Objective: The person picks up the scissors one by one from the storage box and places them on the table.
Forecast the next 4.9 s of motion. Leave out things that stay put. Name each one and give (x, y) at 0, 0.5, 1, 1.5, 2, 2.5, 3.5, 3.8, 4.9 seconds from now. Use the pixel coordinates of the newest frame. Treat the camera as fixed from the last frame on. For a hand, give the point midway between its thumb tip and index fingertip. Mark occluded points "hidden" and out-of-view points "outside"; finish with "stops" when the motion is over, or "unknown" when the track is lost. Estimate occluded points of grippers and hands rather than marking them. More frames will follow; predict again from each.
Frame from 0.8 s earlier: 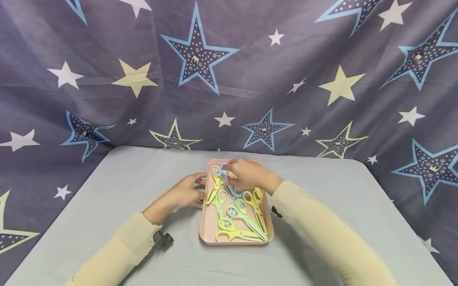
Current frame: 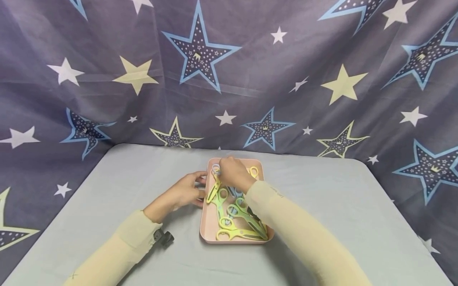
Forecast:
blue scissors: (218, 172) (218, 173) (219, 173) (219, 175) (216, 177) (218, 179) (259, 156) (275, 158) (284, 179)
right hand: (216, 175) (216, 178) (215, 177) (214, 179) (213, 182) (214, 181) (254, 164) (270, 165) (278, 177)

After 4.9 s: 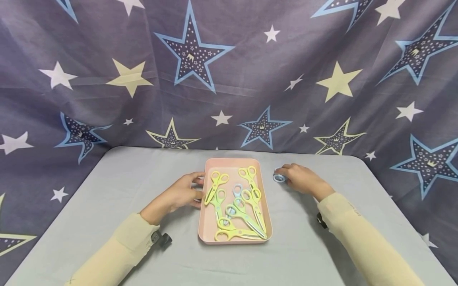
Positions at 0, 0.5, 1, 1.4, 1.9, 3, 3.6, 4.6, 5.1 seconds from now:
green scissors: (243, 215) (243, 215) (243, 215) (243, 215) (232, 211) (227, 207) (245, 181) (278, 186) (278, 190)
right hand: (276, 176) (266, 169) (245, 180) (234, 197) (226, 217) (224, 212) (245, 188) (276, 190) (276, 193)

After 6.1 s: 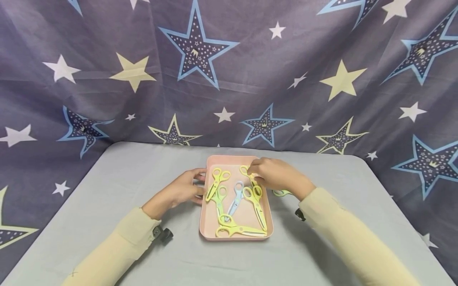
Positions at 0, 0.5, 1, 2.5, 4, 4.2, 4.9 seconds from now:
yellow scissors: (256, 203) (256, 203) (256, 203) (241, 195) (227, 196) (227, 194) (225, 192)
right hand: (246, 176) (226, 174) (229, 185) (227, 186) (223, 195) stops

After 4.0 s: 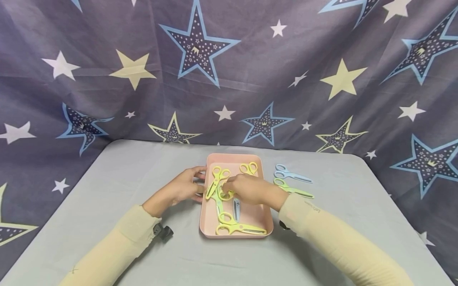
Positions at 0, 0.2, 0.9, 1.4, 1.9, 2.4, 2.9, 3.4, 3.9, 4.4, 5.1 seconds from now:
yellow scissors: (228, 195) (227, 192) (226, 190) (236, 175) (269, 175) (280, 192) (282, 203) (283, 204) (280, 208) stops
right hand: (223, 194) (223, 196) (224, 194) (234, 180) (265, 181) (277, 197) (277, 209) (278, 210) (270, 187) (244, 185) (225, 191)

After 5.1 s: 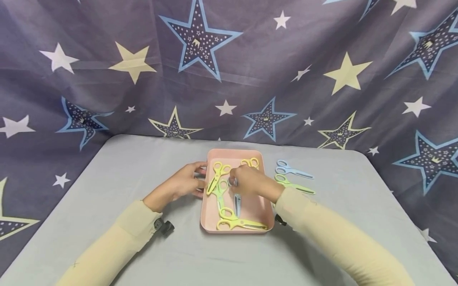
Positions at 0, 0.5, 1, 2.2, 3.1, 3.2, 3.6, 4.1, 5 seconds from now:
blue scissors: (237, 195) (244, 198) (236, 185) (237, 185) (234, 172) (236, 169) (261, 174) (287, 203) (285, 225)
right hand: (226, 187) (230, 189) (231, 186) (232, 187) (232, 179) (236, 177) (258, 180) (286, 207) (281, 232)

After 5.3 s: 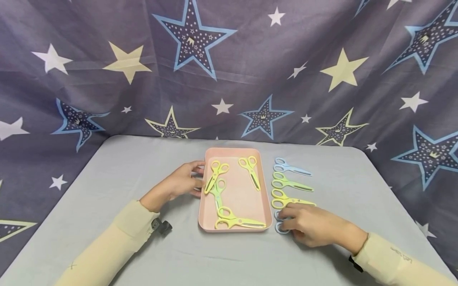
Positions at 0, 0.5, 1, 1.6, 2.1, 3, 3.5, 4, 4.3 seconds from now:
yellow scissors: (235, 221) (235, 221) (235, 221) (228, 219) (227, 216) (232, 201) (253, 167) (287, 161) (299, 161)
right hand: (280, 229) (271, 202) (245, 191) (225, 219) (225, 214) (228, 203) (247, 170) (280, 162) (293, 163)

